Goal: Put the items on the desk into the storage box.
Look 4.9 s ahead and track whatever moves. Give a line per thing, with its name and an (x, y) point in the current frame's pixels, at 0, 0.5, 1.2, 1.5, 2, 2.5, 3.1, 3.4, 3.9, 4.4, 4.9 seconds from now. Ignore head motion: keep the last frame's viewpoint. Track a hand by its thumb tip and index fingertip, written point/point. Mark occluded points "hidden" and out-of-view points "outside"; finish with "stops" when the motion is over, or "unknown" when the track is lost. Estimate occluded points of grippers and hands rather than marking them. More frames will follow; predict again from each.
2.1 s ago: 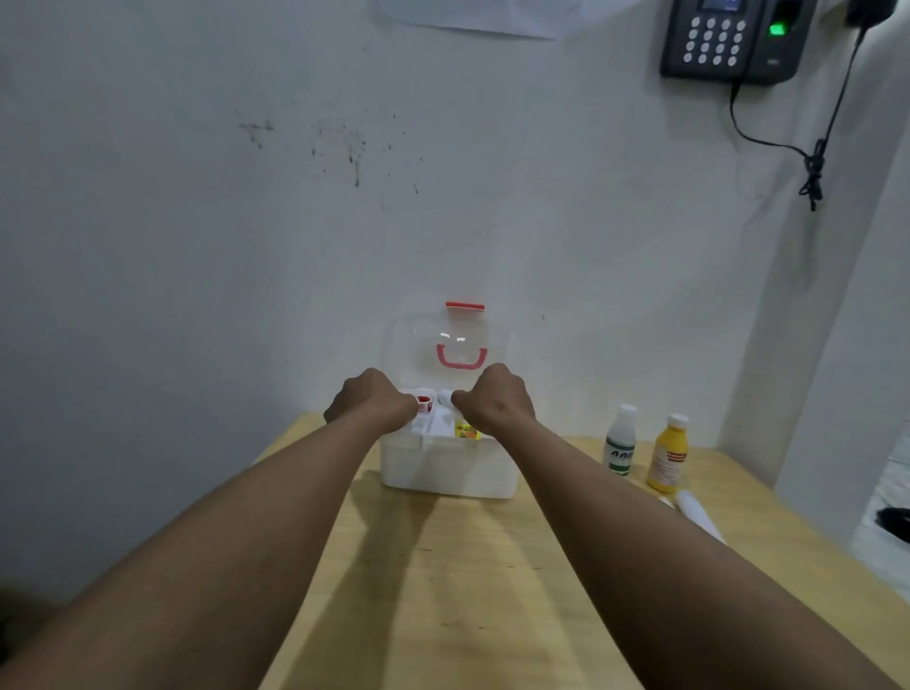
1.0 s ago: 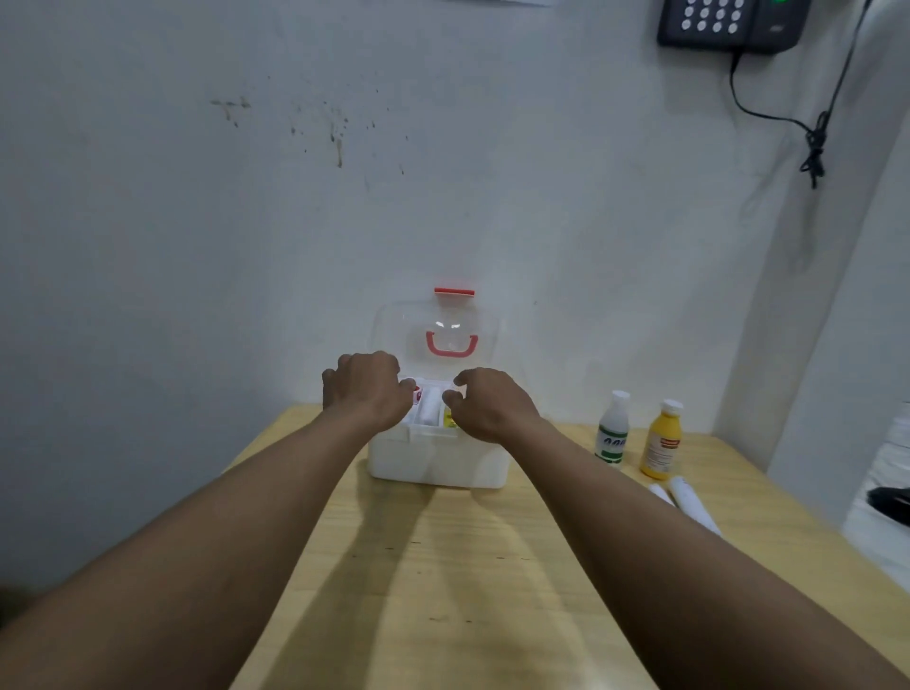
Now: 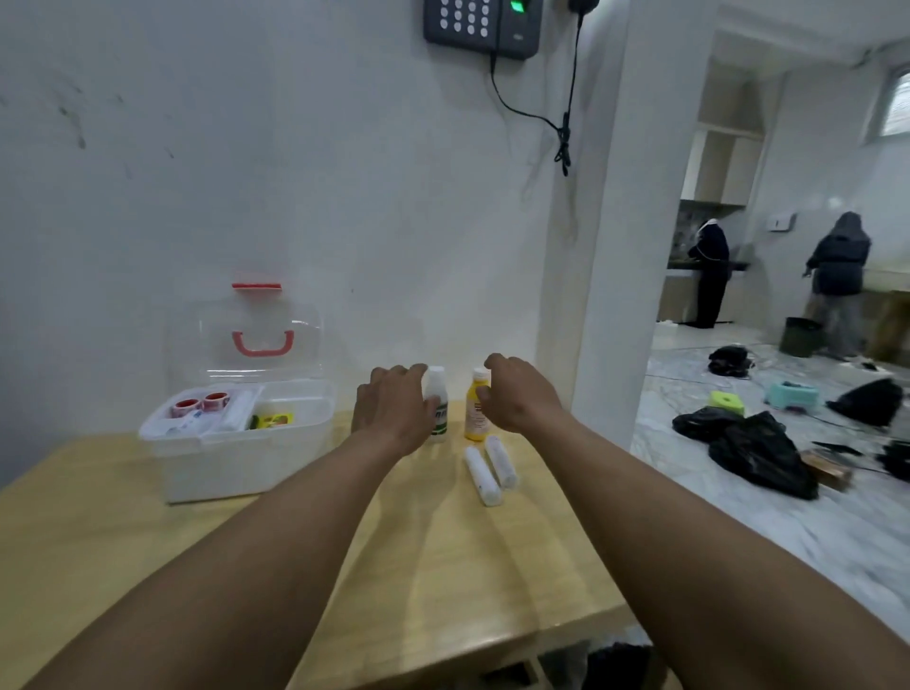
white bottle with green label: (437, 405) (436, 408) (436, 407) (424, 385) (340, 339) (301, 380) (308, 403) (307, 403) stops
yellow bottle with white cap: (476, 408) (478, 407) (479, 408) (470, 390) (403, 346) (350, 341) (336, 346) (328, 354) (310, 389) (311, 409) (311, 407)
left hand: (435, 393)/(421, 366) (445, 378)/(431, 365) (441, 378)/(431, 379) (430, 356)/(419, 358) (348, 307)/(334, 309) (308, 349)/(292, 341) (316, 384)/(302, 371) (307, 387)/(296, 371) (265, 383)/(250, 365) (257, 376)/(243, 361) (284, 364)/(273, 348)
right hand: (484, 382)/(491, 369) (481, 375)/(485, 370) (475, 381)/(485, 385) (465, 361)/(472, 360) (399, 310)/(409, 310) (343, 306)/(357, 305) (332, 313)/(343, 312) (320, 322)/(332, 319) (300, 367)/(313, 360) (306, 398)/(317, 386) (313, 377)/(324, 358)

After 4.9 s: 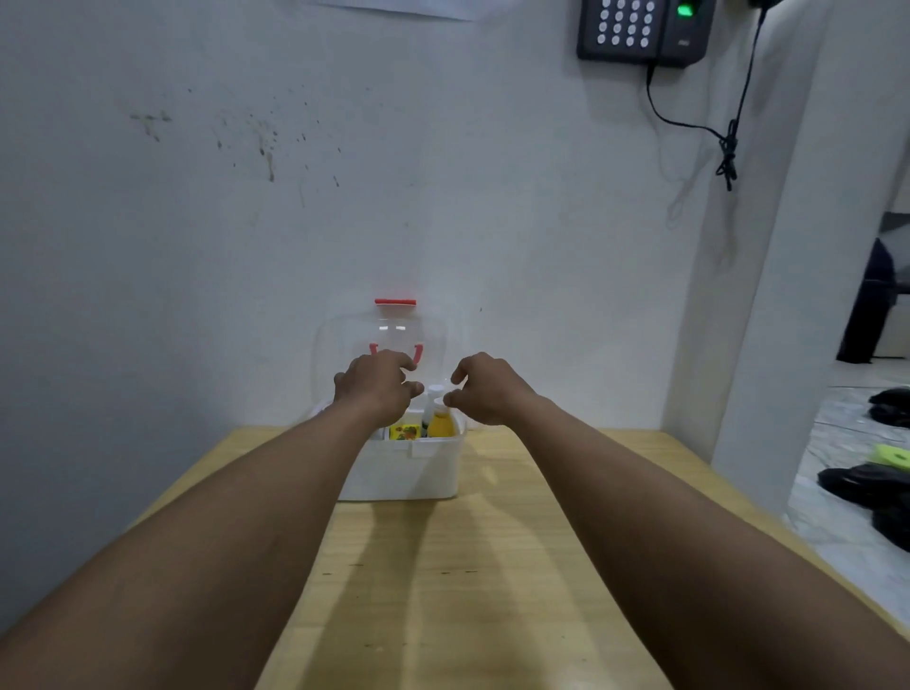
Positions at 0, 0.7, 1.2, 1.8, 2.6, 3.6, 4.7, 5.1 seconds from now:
white wrapped gauze roll: (619, 520) (619, 520) (623, 528) (588, 497) (452, 379) (419, 414) (428, 427) (423, 427)
white wrapped gauze roll: (639, 510) (639, 510) (641, 510) (646, 485) (515, 375) (455, 422) stops
left hand: (421, 379)/(411, 363) (583, 438)/(562, 424) (619, 496)/(588, 504) (596, 466)/(573, 475) (459, 351)/(453, 360) (422, 392)/(416, 380) (419, 416)/(409, 425) (390, 345)/(389, 325)
right hand: (449, 395)/(457, 377) (612, 435)/(619, 415) (636, 498)/(669, 517) (639, 474)/(671, 502) (523, 365)/(519, 363) (451, 423)/(451, 408) (473, 411)/(458, 411) (460, 339)/(466, 321)

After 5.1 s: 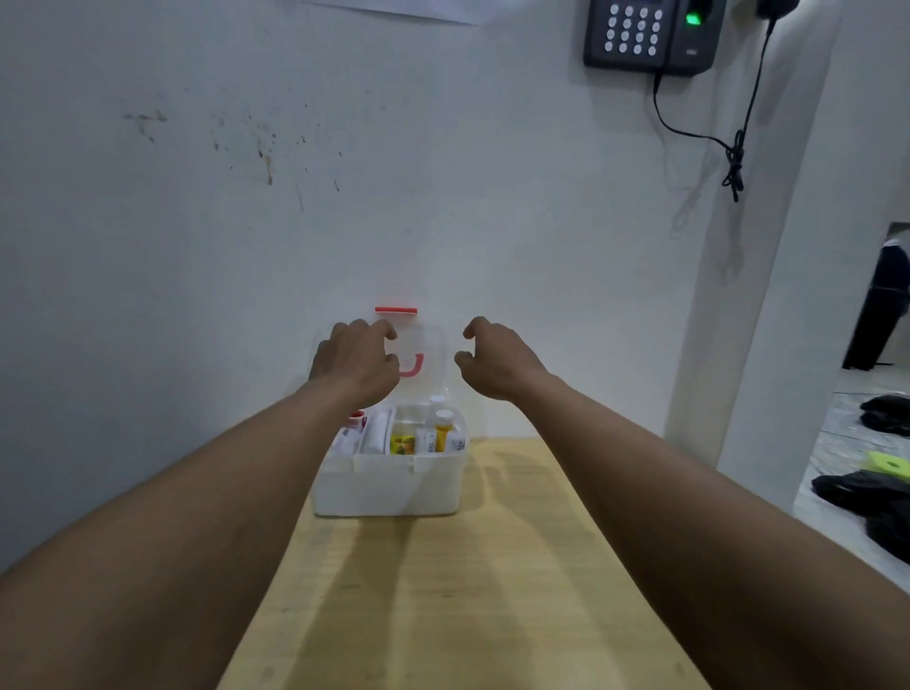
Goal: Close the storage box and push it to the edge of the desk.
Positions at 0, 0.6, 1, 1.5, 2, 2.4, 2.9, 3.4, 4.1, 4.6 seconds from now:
white first aid box with clear lid and red latch: (388, 468) (384, 469) (384, 468) (384, 474) (382, 473) (384, 472) (384, 470) (388, 466) (489, 445) (493, 439)
left hand: (391, 355)/(390, 334) (362, 317)/(344, 297) (346, 319)/(342, 323) (325, 397)/(330, 397) (361, 405)/(326, 411) (375, 461)/(334, 406) (377, 469)/(333, 408) (363, 482)/(323, 403) (468, 456)/(427, 387) (473, 452)/(430, 386)
right hand: (464, 350)/(470, 331) (436, 325)/(449, 330) (445, 335)/(452, 324) (442, 422)/(451, 392) (421, 405)/(449, 408) (402, 461)/(447, 407) (401, 471)/(443, 404) (424, 482)/(453, 405) (518, 462)/(544, 394) (520, 457)/(545, 387)

